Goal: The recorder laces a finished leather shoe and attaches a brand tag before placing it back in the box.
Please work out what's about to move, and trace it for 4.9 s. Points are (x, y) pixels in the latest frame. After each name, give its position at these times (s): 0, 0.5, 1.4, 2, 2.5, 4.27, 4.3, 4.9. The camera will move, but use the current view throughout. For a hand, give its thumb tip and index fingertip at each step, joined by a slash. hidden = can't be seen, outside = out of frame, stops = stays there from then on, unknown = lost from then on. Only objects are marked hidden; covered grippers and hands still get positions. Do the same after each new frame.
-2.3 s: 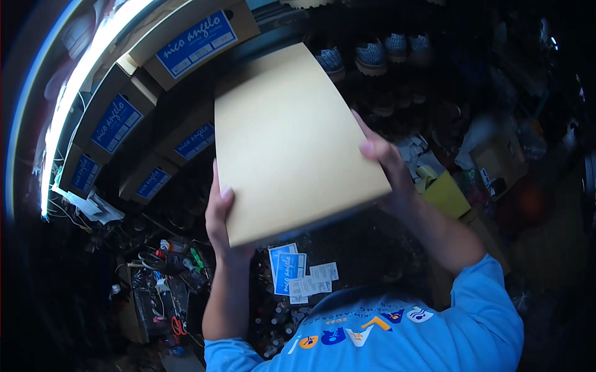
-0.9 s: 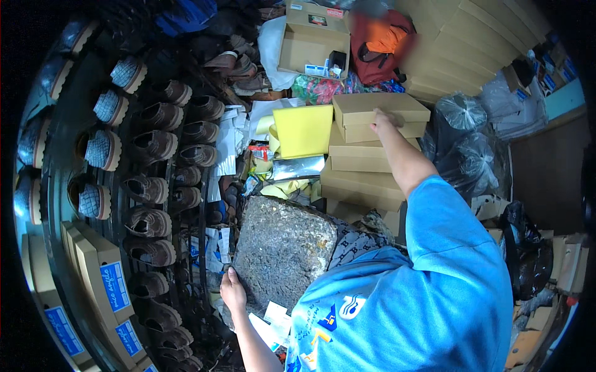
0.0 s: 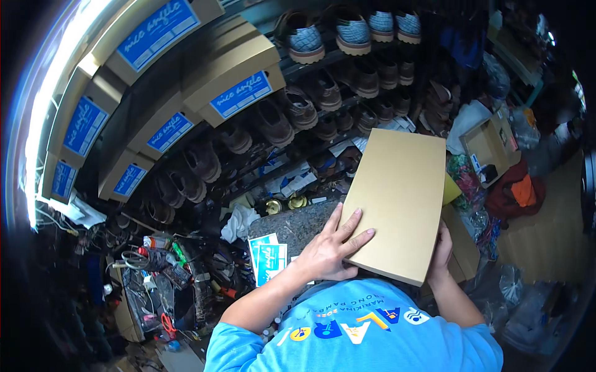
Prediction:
cardboard shoebox base: (396, 219) (400, 208) (478, 112) (377, 205) (366, 207) (375, 201) stops
cardboard shoebox lid: (396, 200) (295, 185) (180, 170) stops
blue brand label sticker: (272, 262) (272, 262) (272, 262) (261, 266) (233, 253) (273, 224) (273, 222) (324, 210)
left hand: (350, 264)/(374, 229) (275, 246)/(286, 222) (153, 203)/(162, 197) (260, 269)/(247, 260) (219, 264)/(221, 255) (294, 243)/(288, 235) (293, 243)/(286, 236) (325, 246)/(297, 237)
right hand: (437, 224)/(424, 210) (424, 239)/(420, 213) (494, 197)/(517, 168) (421, 221)/(409, 206) (407, 217)/(414, 184) (303, 251)/(292, 225) (302, 253)/(292, 225) (339, 243)/(339, 236)

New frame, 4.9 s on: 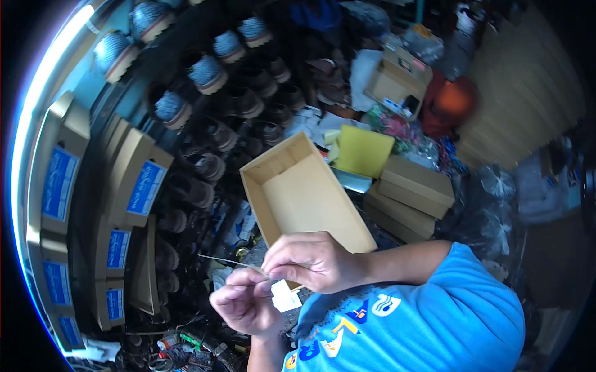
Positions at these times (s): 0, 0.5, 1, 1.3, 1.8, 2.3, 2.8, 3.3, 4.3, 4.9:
cardboard shoebox base: (305, 200) (305, 200) (305, 200) (305, 200) (305, 200) (305, 200) (281, 187) (275, 178) (273, 180) (266, 189)
blue brand label sticker: (233, 262) (215, 281) (323, 238) (341, 255) (342, 290) (347, 283) (283, 198) (279, 196) (276, 201) (259, 218)
left hand: (269, 282)/(239, 288) (195, 306)/(175, 292) (320, 314)/(266, 258) (309, 281)/(306, 268) (317, 309)/(308, 309) (329, 305)/(322, 302) (263, 218)/(258, 230) (263, 216)/(255, 223) (261, 218)/(254, 228) (209, 223)/(184, 218)
right hand: (274, 275)/(271, 270) (340, 159)/(338, 154) (337, 284)/(316, 244) (364, 286)/(344, 266) (365, 288)/(351, 277) (375, 276)/(381, 268) (320, 183)/(327, 177) (315, 181)/(322, 173) (311, 186)/(320, 172) (289, 135)/(281, 129)

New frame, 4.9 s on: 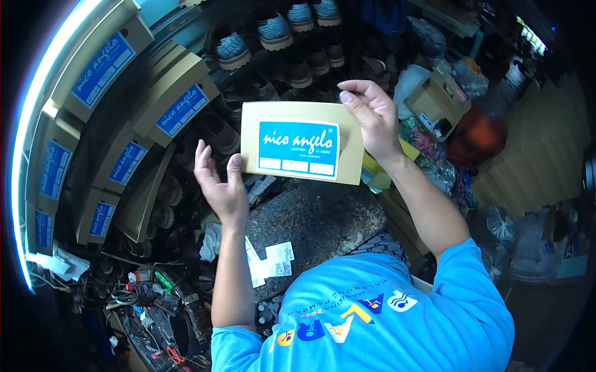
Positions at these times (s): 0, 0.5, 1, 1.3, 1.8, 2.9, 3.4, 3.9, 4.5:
cardboard shoebox base: (302, 142) (302, 143) (299, 151) (299, 159) (295, 150) (327, 175) (302, 177) stops
white printed wrapping paper: hidden hidden hidden hidden hidden hidden hidden (114, 79) (318, 157)
left hand: (235, 157)/(212, 145) (311, 195)/(248, 148) (322, 221)/(286, 158) (338, 181)/(283, 133) (347, 222)/(319, 160) unknown
right hand: (344, 97)/(338, 91) (357, 95)/(355, 84) (356, 101)/(356, 87) (339, 110)/(340, 97) (330, 127)/(331, 120) (381, 235)/(382, 228) (386, 150)/(378, 111) unknown

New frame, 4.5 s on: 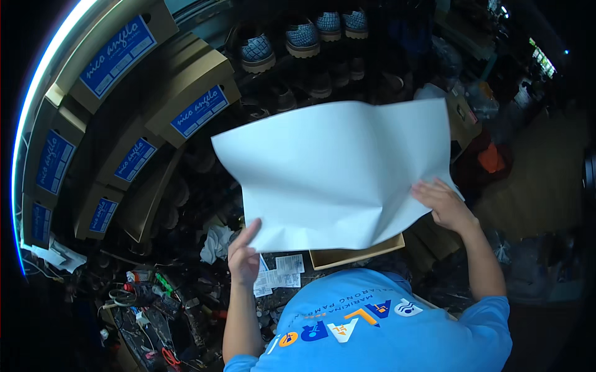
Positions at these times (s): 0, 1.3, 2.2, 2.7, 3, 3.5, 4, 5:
white printed wrapping paper: (340, 175) (282, 206) (268, 210) (255, 195) (309, 177) (353, 188) (337, 191) (326, 171)
green and black leather shoe: (255, 48) (342, 174) (336, 205) (333, 204) (342, 230) hidden hidden hidden
green and black leather shoe: (301, 37) (301, 37) (301, 37) (301, 37) (301, 37) (301, 37) (301, 37) (356, 203)
left hand: (257, 253)/(257, 223) (229, 249)/(219, 239) (237, 255)/(224, 240) (221, 238)/(202, 219) (243, 257)/(235, 186) (319, 243)/(293, 196) (351, 225)/(342, 186) (281, 230)/(284, 217)
right hand: (435, 200)/(416, 186) (371, 237)/(382, 223) (331, 221)/(340, 224) (343, 204)/(336, 210) (334, 219)/(327, 222) (342, 258)/(332, 247) (367, 272)/(357, 239) (436, 162)/(416, 154)

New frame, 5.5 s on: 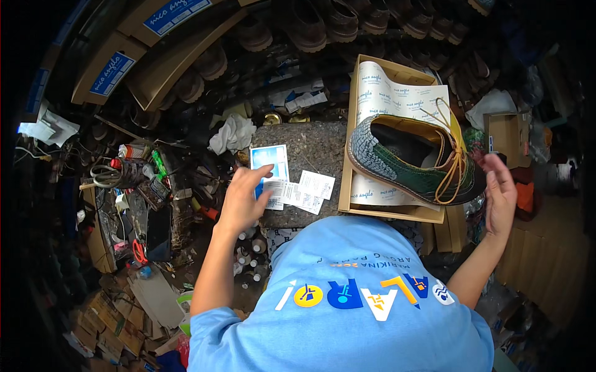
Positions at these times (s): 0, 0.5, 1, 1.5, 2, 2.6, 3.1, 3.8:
blue and black brand tag: (308, 200) (308, 200) (309, 209) (305, 229) (358, 229) (404, 223) (439, 182) hidden
left hand: (268, 194)/(272, 169) (276, 227)/(275, 181) (287, 221)/(306, 199) (290, 232)/(292, 217) (360, 231)/(368, 217) (394, 230)/(394, 220) (410, 164)/(420, 155) (421, 154)/(424, 145)
right hand: (490, 172)/(489, 156) (496, 168)/(507, 141) (451, 219)/(473, 175) (328, 243)/(318, 205) (362, 236)/(399, 154) (398, 236)/(404, 218) (436, 181)/(436, 180) (448, 170)/(454, 177)

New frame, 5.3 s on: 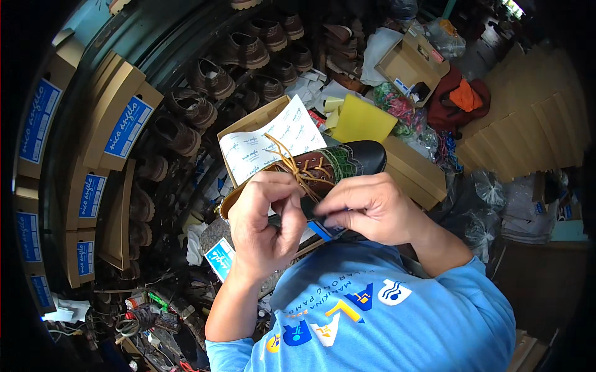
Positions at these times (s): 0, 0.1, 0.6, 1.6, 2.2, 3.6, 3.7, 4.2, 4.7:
green and black leather shoe: (312, 177) (312, 177) (312, 177) (312, 177) (312, 177) (264, 166) (278, 161) (302, 167) (301, 173)
blue and black brand tag: (321, 229) (322, 208) (325, 212) (326, 214) (316, 204) hidden hidden hidden hidden
left hand: (295, 201)/(292, 195) (298, 198)/(299, 191) (297, 204)/(255, 163) (301, 207)/(264, 154) (284, 198)/(273, 159) (300, 221)/(296, 185) (303, 194)/(310, 175) (322, 188)/(325, 187) (323, 204)/(315, 208)
right hand: (331, 226)/(324, 214) (322, 205)/(318, 193) (317, 194)/(312, 184) (316, 200)/(314, 191) (322, 203)/(317, 185) (336, 180)/(320, 123) (335, 123)/(330, 110) (320, 150)/(318, 135) (322, 152)/(322, 136)

